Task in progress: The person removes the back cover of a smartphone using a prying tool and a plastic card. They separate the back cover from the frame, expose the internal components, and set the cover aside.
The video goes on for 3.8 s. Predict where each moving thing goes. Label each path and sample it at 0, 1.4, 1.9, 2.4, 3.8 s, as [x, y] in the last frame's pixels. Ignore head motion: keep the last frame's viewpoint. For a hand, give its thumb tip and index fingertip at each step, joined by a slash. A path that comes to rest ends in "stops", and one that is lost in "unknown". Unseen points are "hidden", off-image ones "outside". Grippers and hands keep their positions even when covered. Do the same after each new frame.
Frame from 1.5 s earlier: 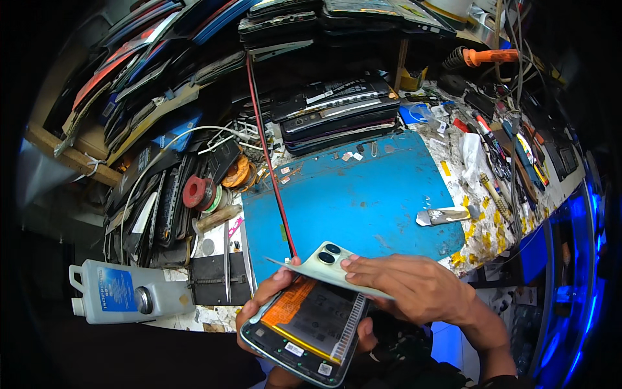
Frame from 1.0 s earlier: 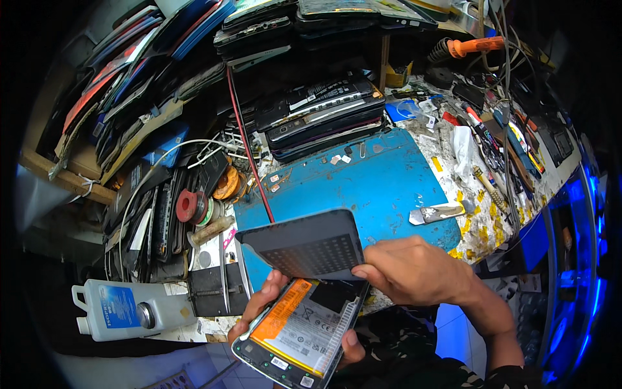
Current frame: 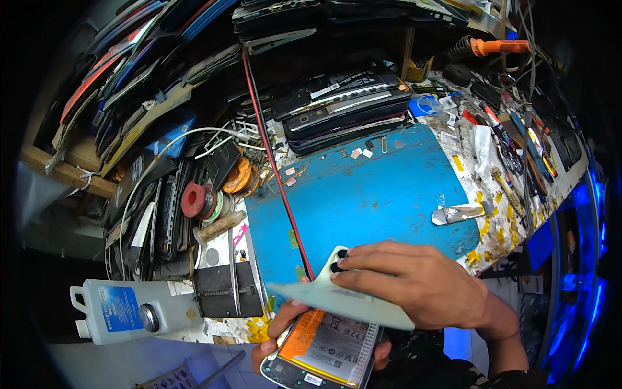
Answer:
smartphone body with exposed battery: [323, 346] [335, 333] [301, 355] [325, 329] [324, 329]
pale green phone back cover: [340, 295] [363, 231] [332, 306] [351, 234] [347, 245]
left hand: [274, 323]/[330, 287] [374, 355]/[295, 268] [294, 340]/[318, 272] [359, 355]/[300, 261] [371, 360]/[295, 260]
right hand: [369, 309]/[345, 277] [354, 266]/[362, 253] [385, 314]/[363, 280] [394, 290]/[403, 276] [375, 284]/[374, 266]

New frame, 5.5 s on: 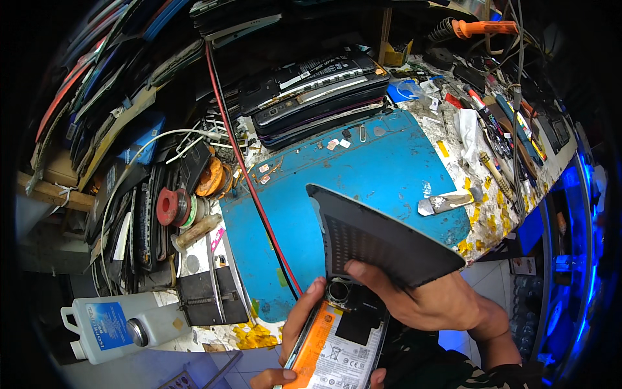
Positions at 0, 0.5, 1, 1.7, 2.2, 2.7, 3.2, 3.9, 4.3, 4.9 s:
smartphone body with exposed battery: [338, 345] [339, 347] [315, 360] [299, 336] [287, 320] [318, 354] [315, 352] [311, 360] [304, 360] [295, 360]
pale green phone back cover: [375, 240] [382, 224] [342, 315] [315, 209] [319, 199] [364, 280] [405, 215] [424, 220] [296, 357] [279, 309]
left hand: [381, 374]/[288, 289] [385, 370]/[288, 296] [376, 371]/[286, 279] [355, 345]/[221, 262] [318, 343]/[210, 246] [374, 369]/[249, 273] [364, 374]/[260, 330] outside/[253, 344] [246, 352]/[266, 323] [270, 372]/[231, 290]
right hand: [354, 275]/[348, 252] [357, 262]/[354, 250] [366, 315]/[341, 275] [379, 286]/[396, 279] [381, 256]/[386, 261] [375, 315]/[355, 269] [394, 242]/[369, 254] [401, 269]/[376, 251] [382, 316]/[371, 291] [383, 310]/[386, 300]

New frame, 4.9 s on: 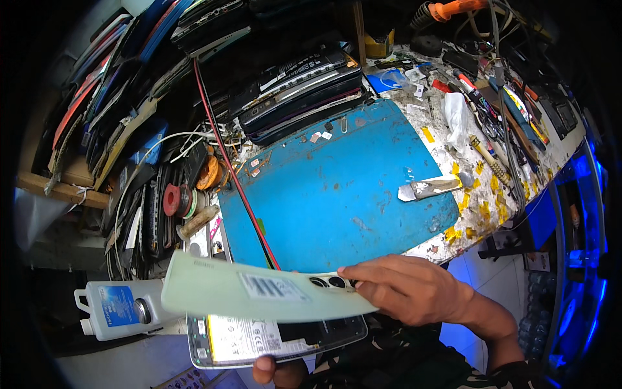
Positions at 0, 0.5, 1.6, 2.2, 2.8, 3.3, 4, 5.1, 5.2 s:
smartphone body with exposed battery: [274, 338] [270, 308] [211, 322] [239, 309] [246, 291] [278, 265] [325, 253] [357, 279] [356, 280]
pale green phone back cover: [267, 292] [278, 250] [412, 136] [358, 145] [302, 69] [293, 72] stops
left hand: [245, 345]/[223, 272] [253, 341]/[225, 258] [170, 354]/[165, 256] [182, 330]/[211, 211] [174, 313]/[194, 217] [223, 301]/[240, 211] [275, 271]/[271, 225] [349, 309]/[327, 292] [350, 309]/[330, 291]
right hand: [364, 297]/[366, 287] [360, 291]/[371, 275] [442, 214]/[424, 183] [433, 139]/[420, 96] [344, 34]/[373, 37] [383, 288]/[356, 176] [414, 238]/[402, 192] [366, 126]/[370, 114] [370, 125]/[375, 116]

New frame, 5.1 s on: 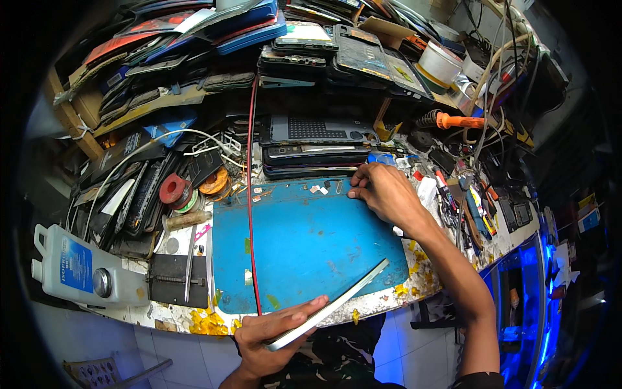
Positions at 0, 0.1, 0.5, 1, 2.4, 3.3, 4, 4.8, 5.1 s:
smartphone body with exposed battery: [328, 305] [328, 306] [309, 286] [336, 272] [326, 316] [311, 306] [304, 318] [243, 281] [246, 270]
small metal SIM ejector pin: [352, 192] [352, 192] [367, 185] [415, 237] [362, 282] [342, 277] [368, 226] stops
left hand: [313, 331]/[308, 309] [314, 331]/[310, 309] [299, 311]/[280, 271] [288, 295]/[300, 267] [351, 336]/[328, 276] [348, 322]/[305, 276] [261, 313]/[288, 252] [302, 275]/[224, 242] [314, 270]/[235, 233]
right hand: [353, 192]/[359, 183] [356, 192]/[362, 186] [376, 186]/[374, 180] [442, 251]/[447, 241] [365, 286]/[372, 278] [350, 283]/[362, 278] [353, 281]/[337, 267] [324, 293]/[326, 279] [323, 297]/[323, 284]

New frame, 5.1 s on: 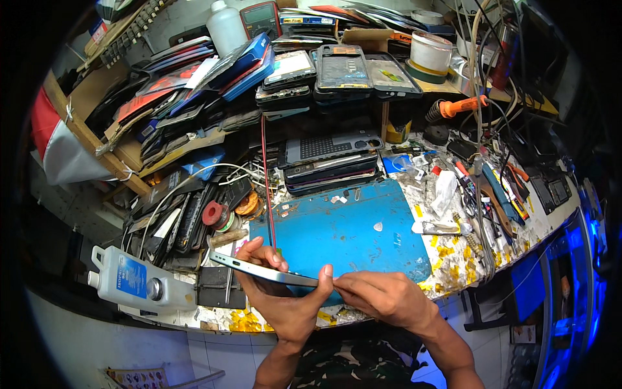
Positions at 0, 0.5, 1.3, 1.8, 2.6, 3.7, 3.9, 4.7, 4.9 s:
smartphone body with exposed battery: [270, 272] [262, 297] [283, 268] [288, 269] [289, 279] [272, 294] [270, 290] [276, 271] [275, 267]
small metal SIM ejector pin: [377, 227] [377, 227] [377, 227] [377, 227] [380, 228] [338, 302] [336, 296] [368, 244] [370, 244]
left hand: [328, 270]/[258, 242] [298, 287]/[234, 256] [302, 286]/[285, 246] [300, 283]/[292, 251] [258, 282]/[294, 265] [254, 309]/[265, 273] [257, 302]/[281, 274] [279, 275]/[272, 255] [279, 272]/[275, 252]
right hand: [344, 296]/[341, 283] [369, 256]/[367, 240] [352, 320]/[352, 293] [368, 283]/[364, 266] [386, 231]/[387, 221] [341, 309]/[348, 297] [338, 303]/[348, 296] [372, 245]/[374, 238] [353, 272]/[350, 267]

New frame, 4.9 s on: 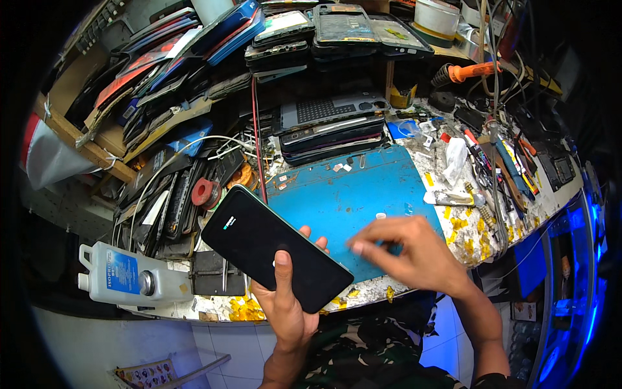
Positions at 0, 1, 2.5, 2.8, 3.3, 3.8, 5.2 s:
smartphone body with exposed battery: [275, 248] [272, 245] [239, 295] [236, 295] [282, 262] [295, 268] [331, 266]
small SIM card tray: hidden [339, 261] [267, 222] [262, 224] stops
left hand: [280, 254]/[274, 230] [276, 244]/[269, 223] [212, 307]/[235, 277] [221, 315]/[234, 278] [267, 308]/[229, 227] [288, 288]/[233, 245] [348, 314]/[334, 262]
right hand: [363, 249]/[359, 243] [339, 258]/[341, 262] [265, 208]/[267, 202] [290, 223]/[291, 212] [361, 277]/[355, 254] [399, 230]/[399, 215] [351, 332]/[361, 276]

